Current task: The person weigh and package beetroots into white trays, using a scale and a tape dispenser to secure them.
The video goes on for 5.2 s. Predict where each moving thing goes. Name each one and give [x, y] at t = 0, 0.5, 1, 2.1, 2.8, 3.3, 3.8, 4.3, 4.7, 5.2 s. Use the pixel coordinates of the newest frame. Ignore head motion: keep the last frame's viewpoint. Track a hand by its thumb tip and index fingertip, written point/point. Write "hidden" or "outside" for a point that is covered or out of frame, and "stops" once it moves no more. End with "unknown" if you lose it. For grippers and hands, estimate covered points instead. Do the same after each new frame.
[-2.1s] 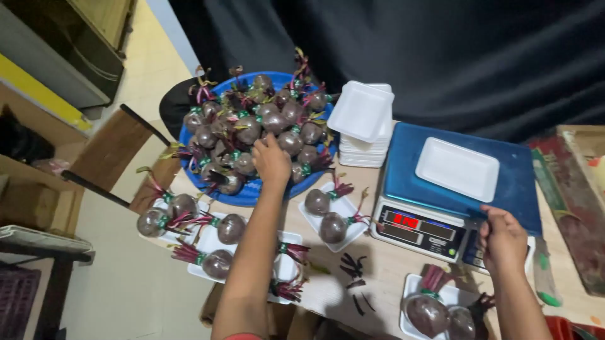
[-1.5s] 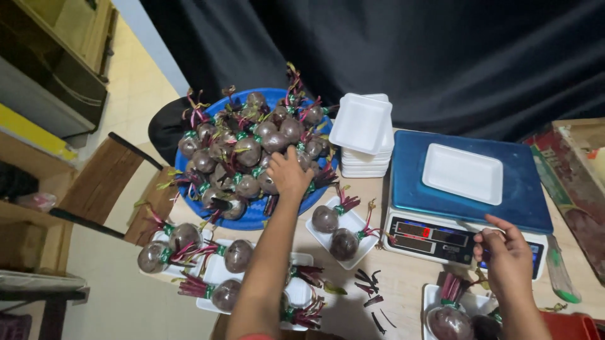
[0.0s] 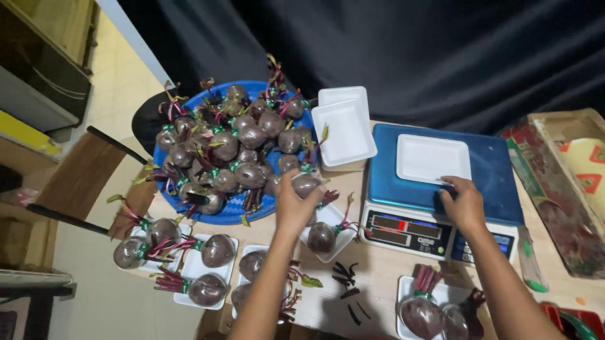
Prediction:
white foam tray: [343, 132] [343, 132] [343, 132] [343, 132] [343, 132] [343, 132] [343, 132] [343, 132] [304, 133] [346, 104]
wrapped beetroot with thin leafy stems: [306, 186] [286, 162] [277, 171] hidden [275, 180] [231, 175] [232, 201] [198, 212] [212, 213] [220, 214]
wrapped beetroot with long red stems: [273, 185] [273, 185] [273, 185] [336, 213] [393, 223] [379, 222] [296, 185] [282, 182] stops
left hand: [327, 191]/[299, 173] [296, 163]/[271, 156] [306, 171]/[304, 165] [309, 165]/[312, 163] [304, 193]/[280, 162] [241, 177]/[219, 168] [229, 207]/[213, 191] [193, 217]/[180, 206] [205, 218]/[191, 205] [215, 221]/[199, 203]
right hand: [442, 191]/[443, 178] [440, 190]/[443, 175] [443, 202]/[442, 193] [338, 229]/[332, 200] [400, 238]/[394, 211] [379, 233]/[379, 206] [286, 189]/[308, 177] [290, 175]/[302, 165] [322, 155]/[333, 142] [372, 112]/[377, 112]

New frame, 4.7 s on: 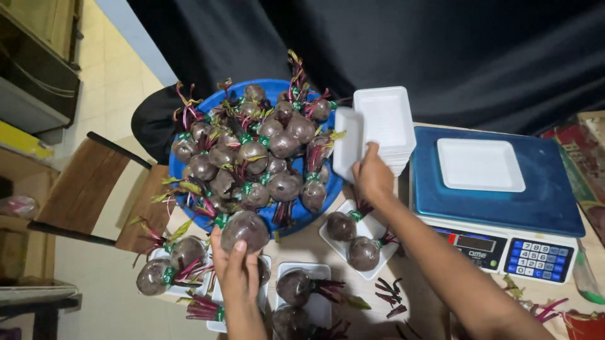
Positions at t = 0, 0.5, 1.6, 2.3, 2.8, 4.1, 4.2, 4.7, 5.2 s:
white foam tray: [348, 144] [385, 107] stops
wrapped beetroot with thin leafy stems: [245, 233] [254, 235] [477, 165] [469, 168] [458, 222] [420, 277] [414, 280] [405, 306] [409, 307]
green utility knife: [586, 276] [586, 276] [586, 276] [586, 276] hidden [522, 307] [509, 308] [468, 320] [480, 326]
left hand: [242, 243]/[219, 224] [253, 246]/[229, 223] [463, 219]/[435, 187] [420, 216]/[416, 196] [456, 219]/[448, 208] [399, 269]/[407, 248] [398, 275]/[399, 253] [395, 315]/[381, 273] [397, 309]/[386, 275]
right hand: [359, 163]/[368, 148] [410, 114]/[413, 113] [463, 169]/[485, 162] [451, 174]/[482, 164] [557, 221]/[559, 214] [513, 290]/[488, 230] [507, 295]/[454, 236] [429, 280]/[407, 251] [432, 275]/[434, 281]

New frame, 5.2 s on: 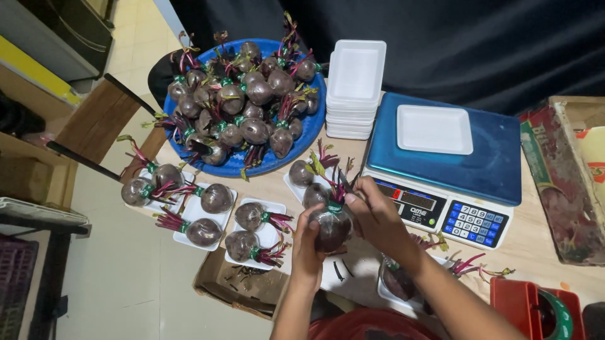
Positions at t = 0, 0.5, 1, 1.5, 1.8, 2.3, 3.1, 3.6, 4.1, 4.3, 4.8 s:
wrapped beetroot with thin leafy stems: [330, 229] [328, 235] [330, 240] [334, 247] [337, 246] [332, 238] [320, 231] [331, 225] [395, 166] [423, 134] [457, 124]
green utility knife: [371, 234] [380, 251] [384, 254] [393, 252] [394, 254] [389, 245] [397, 261] [430, 271] [540, 245] [513, 246] [521, 239]
left hand: [313, 222]/[321, 206] [313, 224]/[324, 212] [316, 231]/[327, 218] [322, 233]/[337, 224] [325, 232]/[338, 224] [320, 226]/[329, 218] [304, 217]/[319, 214] [311, 208]/[334, 212] [403, 174]/[387, 151] [444, 147]/[413, 123] [480, 134]/[443, 115]
right hand: [348, 197]/[351, 205] [351, 206]/[339, 202] [356, 208]/[355, 216] [364, 210]/[354, 215] [366, 204]/[367, 215] [367, 222]/[358, 193] [376, 213]/[359, 216] [393, 223]/[380, 221] [522, 215]/[528, 226] [504, 228]/[518, 223] [503, 165]/[494, 163]

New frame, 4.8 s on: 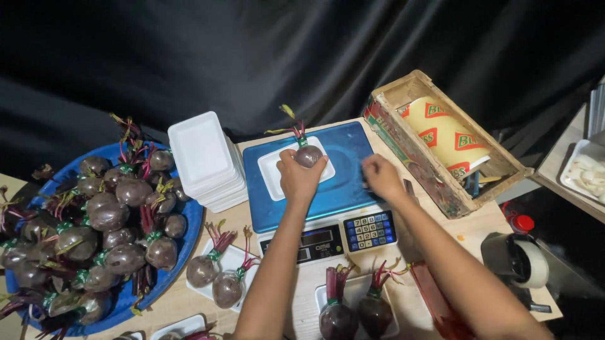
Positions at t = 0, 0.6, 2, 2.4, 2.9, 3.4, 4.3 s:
wrapped beetroot with thin leafy stems: [308, 158] [318, 160] [318, 168] stops
beet stem scrap with leaf: hidden hidden [349, 270] [289, 322] outside [90, 314] outside
left hand: [329, 159]/[295, 155] [333, 166]/[304, 153] [335, 318]/[332, 300] [284, 339]/[281, 325] outside [93, 312]/[92, 306] outside
right hand: [369, 164]/[363, 165] [336, 169]/[337, 179] [364, 254]/[358, 281] [296, 310]/[305, 329] outside [265, 331]/[275, 331] [261, 303]/[256, 291]

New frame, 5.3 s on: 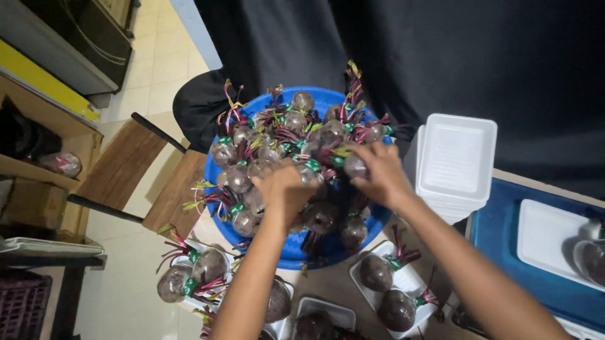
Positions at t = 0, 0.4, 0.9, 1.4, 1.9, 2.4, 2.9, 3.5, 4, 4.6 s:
wrapped beetroot with green tape: [358, 164] [411, 160] [388, 187] [389, 197] [354, 190] [337, 194] [320, 199] stops
wrapped beetroot with green tape: [304, 179] [274, 158] [311, 171] hidden hidden hidden hidden hidden hidden hidden
wrapped beetroot with thick stems: hidden hidden hidden [315, 150] [289, 136] [305, 203] [395, 269] outside [604, 277] [578, 261]
left hand: [322, 183]/[293, 171] [300, 154]/[268, 147] [336, 177]/[304, 165] [322, 157]/[316, 143] [302, 151]/[276, 118] [313, 200]/[294, 169] [388, 286]/[365, 247] outside/[522, 295] [596, 276]/[525, 229] [556, 261]/[519, 220]
right hand: [353, 184]/[348, 149] [399, 166]/[416, 138] [382, 185]/[395, 171] [379, 196]/[395, 182] [338, 199]/[363, 175] [309, 203]/[320, 181] [420, 242]/[402, 225] outside/[587, 321] outside outside

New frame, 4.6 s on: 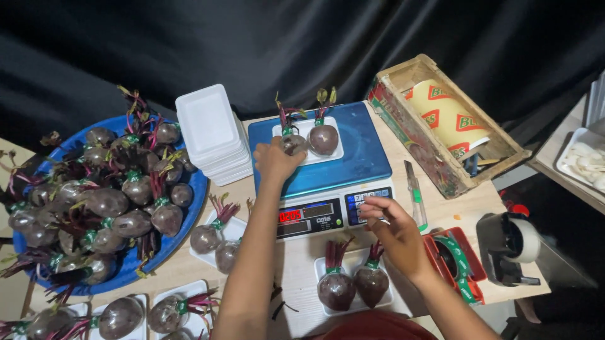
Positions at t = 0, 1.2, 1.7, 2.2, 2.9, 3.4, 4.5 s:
green utility knife: [415, 196] [415, 196] [418, 202] [418, 200] [400, 231] [367, 256] [368, 269]
wrapped beetroot with thick stems: [292, 146] [290, 146] [295, 146] [287, 151] [307, 214] [309, 245] [307, 244]
left hand: [303, 154]/[279, 140] [248, 115]/[239, 105] [311, 160]/[280, 137] [291, 155]/[276, 146] [279, 206]/[324, 200] [281, 236]/[315, 226] [276, 236]/[308, 219]
right hand: [372, 223]/[368, 199] [358, 211]/[356, 190] [420, 199]/[425, 191] [409, 195]/[429, 187] [397, 219]/[384, 176] [353, 250]/[341, 186] [342, 253]/[325, 210]

